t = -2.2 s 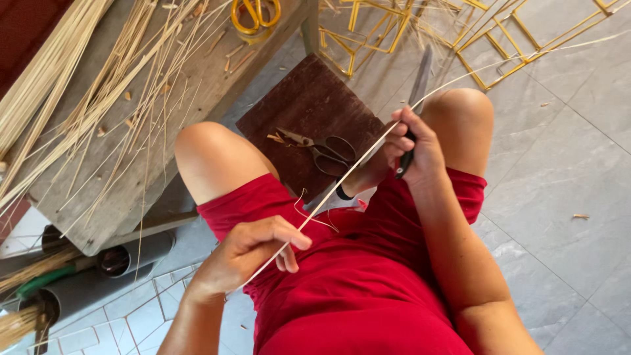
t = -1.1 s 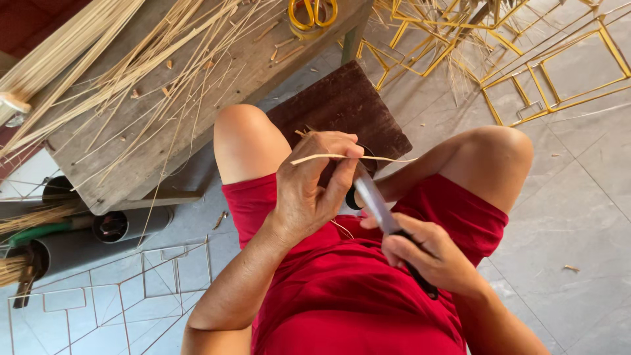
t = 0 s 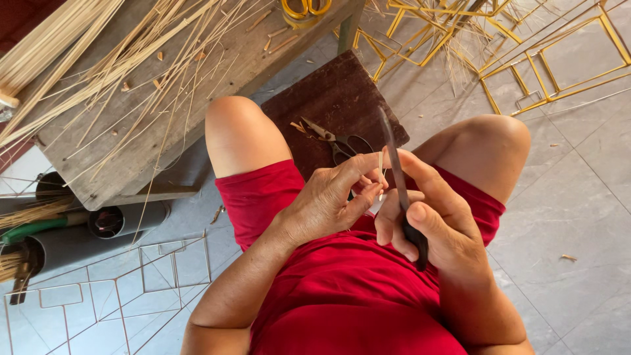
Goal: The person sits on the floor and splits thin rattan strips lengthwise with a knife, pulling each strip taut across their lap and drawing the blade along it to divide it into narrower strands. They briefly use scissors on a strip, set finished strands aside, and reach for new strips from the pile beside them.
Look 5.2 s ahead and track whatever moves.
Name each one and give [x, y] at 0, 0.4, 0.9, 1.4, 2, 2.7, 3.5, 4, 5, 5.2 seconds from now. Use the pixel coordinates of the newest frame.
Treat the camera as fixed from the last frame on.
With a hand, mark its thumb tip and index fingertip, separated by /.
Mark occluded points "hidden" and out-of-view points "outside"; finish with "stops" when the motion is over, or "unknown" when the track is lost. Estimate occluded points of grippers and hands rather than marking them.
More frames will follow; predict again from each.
thin rattan strip: [382, 170] [379, 172] [376, 165] [371, 161] [372, 165] [372, 159] [371, 154] [370, 160] [357, 169] [358, 166]
black-handled knife: [402, 192] [394, 191] [389, 188] [389, 186] [387, 186] [386, 183] [382, 177] [384, 180] [369, 194] [372, 195]
left hand: [378, 192]/[384, 155] [378, 191]/[383, 151] [380, 189]/[386, 155] [370, 171]/[371, 151] [373, 175]/[370, 148] [372, 170]/[369, 148] [370, 164]/[367, 145] [364, 155]/[358, 145] [357, 160]/[345, 158] [359, 161]/[348, 155]
right hand: [417, 201]/[392, 150] [413, 202]/[388, 152] [407, 199]/[382, 149] [405, 191]/[380, 146] [404, 193]/[386, 148] [402, 189]/[380, 149] [398, 185]/[379, 147] [398, 184]/[381, 142] [380, 196]/[363, 158] [381, 199]/[365, 160]

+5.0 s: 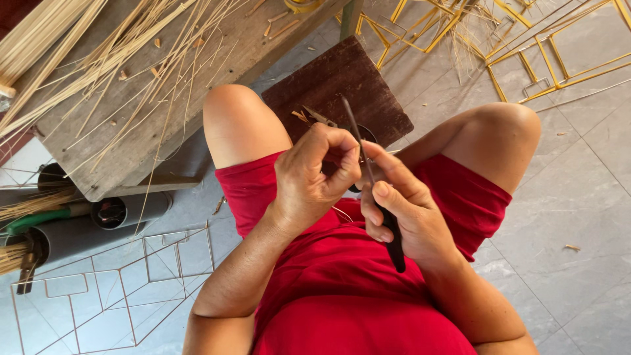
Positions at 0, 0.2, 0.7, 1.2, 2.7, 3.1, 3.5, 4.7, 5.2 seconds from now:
thin rattan strip: [361, 158] [362, 155] [360, 146] [359, 153] [413, 123] [414, 126] [409, 138] [405, 152] [404, 142]
black-handled knife: [373, 183] [375, 185] [370, 180] [366, 183] [360, 188] [357, 188] [392, 172] [445, 151] [374, 174]
left hand: [360, 148]/[348, 146] [363, 149]/[351, 143] [360, 157]/[353, 137] [346, 150]/[337, 149] [334, 189]/[338, 168] [333, 190]/[335, 181] [298, 216]/[298, 217] [238, 221]/[253, 214] [347, 190]/[355, 171]
right hand: [384, 185]/[366, 146] [385, 188]/[369, 148] [375, 188]/[367, 144] [368, 188]/[366, 144] [356, 197]/[355, 153] [356, 201]/[358, 155] [394, 180]/[399, 140] [438, 158]/[450, 123] [371, 186]/[374, 155]

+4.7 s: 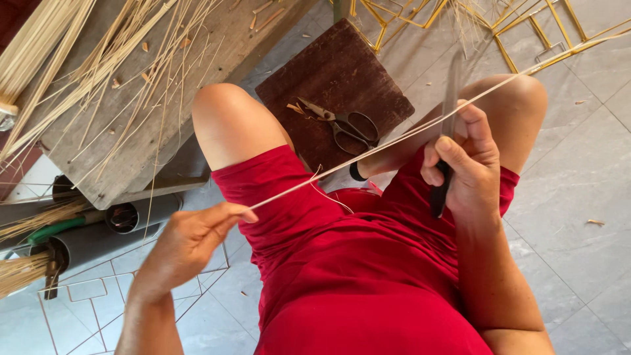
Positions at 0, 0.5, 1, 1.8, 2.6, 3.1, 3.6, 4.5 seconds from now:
thin rattan strip: [404, 137] [401, 127] [372, 152] [379, 143] [373, 140] [378, 142] [356, 154] [373, 158]
black-handled knife: [447, 133] [374, 162] [436, 139] [432, 130] [383, 146] [397, 144] [418, 134] [498, 110]
left hand: [241, 219]/[255, 211] [345, 182]/[353, 162] [255, 210]/[267, 206] [312, 181]/[321, 175] [336, 168]/[342, 158] [282, 202]/[295, 187] [319, 194]/[325, 164] [295, 197]/[303, 190]
right hand: [440, 140]/[451, 102] [370, 176]/[371, 143] [432, 142]/[439, 113] [425, 135]/[428, 112] [381, 156]/[380, 130] [402, 148]/[404, 126] [410, 140]/[410, 120] [500, 104]/[498, 90]

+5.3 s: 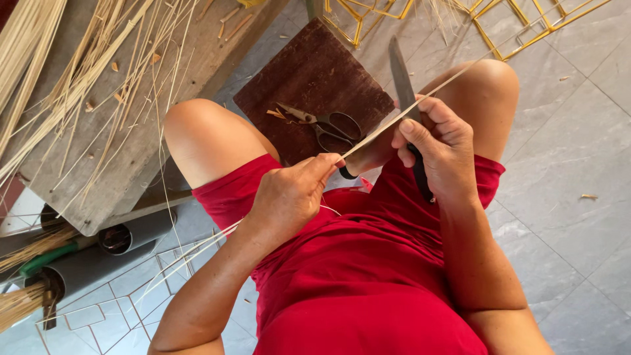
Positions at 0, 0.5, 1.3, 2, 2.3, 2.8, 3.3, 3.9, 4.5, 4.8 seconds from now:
thin rattan strip: [350, 152] [338, 168] [316, 144] [281, 102] [278, 108] [285, 115] [287, 112] [305, 130] [289, 123] [289, 118]
black-handled knife: [412, 118] [423, 133] [426, 126] [350, 84] [348, 90] stops
black-handled scissors: [319, 123] [319, 123] [319, 123] [319, 123] [319, 123] [319, 124] [402, 78] [413, 57] [413, 99] [336, 114]
left hand: [331, 171]/[337, 160] [307, 194]/[317, 180] [293, 170]/[307, 170] [270, 134]/[281, 123] [271, 139]/[280, 128] [277, 138]/[282, 124] [278, 140]/[282, 125] [290, 147]/[298, 135] [281, 141]/[286, 126] [279, 142]/[286, 124]
right hand: [404, 119]/[399, 105] [426, 130]/[419, 117] [413, 122]/[391, 105] [349, 95]/[346, 71] [344, 99]/[340, 72] [340, 136]/[332, 124] [399, 96]/[402, 56] [407, 98]/[402, 64] [389, 105]/[395, 79] [342, 139]/[343, 110]

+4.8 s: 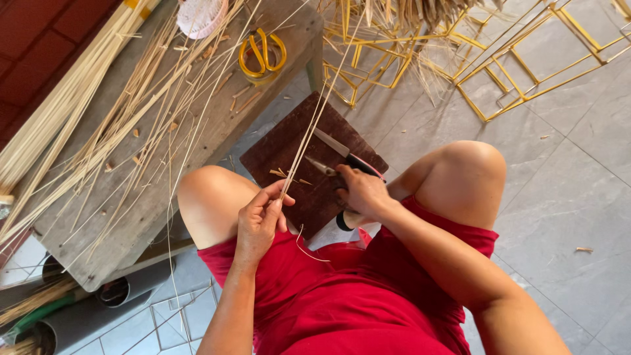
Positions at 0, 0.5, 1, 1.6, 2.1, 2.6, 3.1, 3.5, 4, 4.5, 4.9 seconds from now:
thin rattan strip: [290, 177] [304, 188] [327, 180] [205, 99] [200, 87] hidden hidden hidden hidden hidden hidden
black-handled scissors: [333, 174] [320, 176] stops
left hand: [280, 199]/[287, 182] [295, 204]/[288, 178] [285, 225]/[298, 218] [198, 114]/[202, 115] [194, 93]/[201, 97] [140, 18]/[144, 7] outside unknown
right hand: [339, 193]/[341, 166] [325, 183]/[320, 169] [456, 62]/[452, 68] [383, 85]/[374, 81] [375, 96]/[367, 94] [371, 107]/[363, 105] [358, 116]/[351, 114] [359, 122]/[352, 120] [365, 122]/[357, 118] [370, 122]/[363, 119] [370, 137]/[362, 134]

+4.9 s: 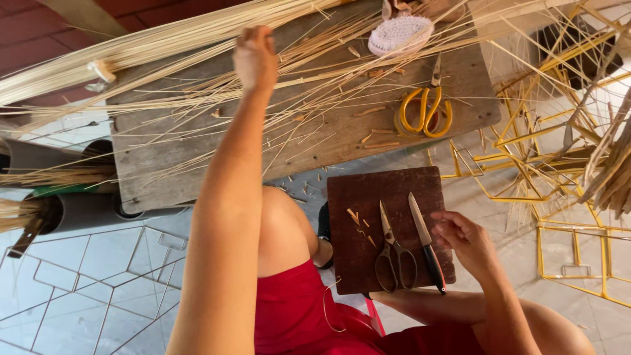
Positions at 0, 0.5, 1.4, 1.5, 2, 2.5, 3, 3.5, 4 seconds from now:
thick rattan strip: hidden hidden [336, 47] [338, 44] [317, 41] hidden hidden hidden hidden
left hand: [269, 26]/[270, 20] [256, 33]/[249, 29] [282, 61]/[281, 62] [280, 62]/[276, 65] [256, 35]/[253, 41] [271, 9]/[266, 9] [270, 13]/[266, 10] [221, 12]/[223, 14] [275, 13]/[272, 15]
right hand: [442, 225]/[435, 216] [440, 227]/[434, 218] [434, 230]/[430, 216] [433, 232]/[429, 216] [430, 238]/[426, 220] [427, 236]/[424, 223] [422, 235]/[418, 222] [421, 235]/[419, 221] [416, 233]/[414, 218]

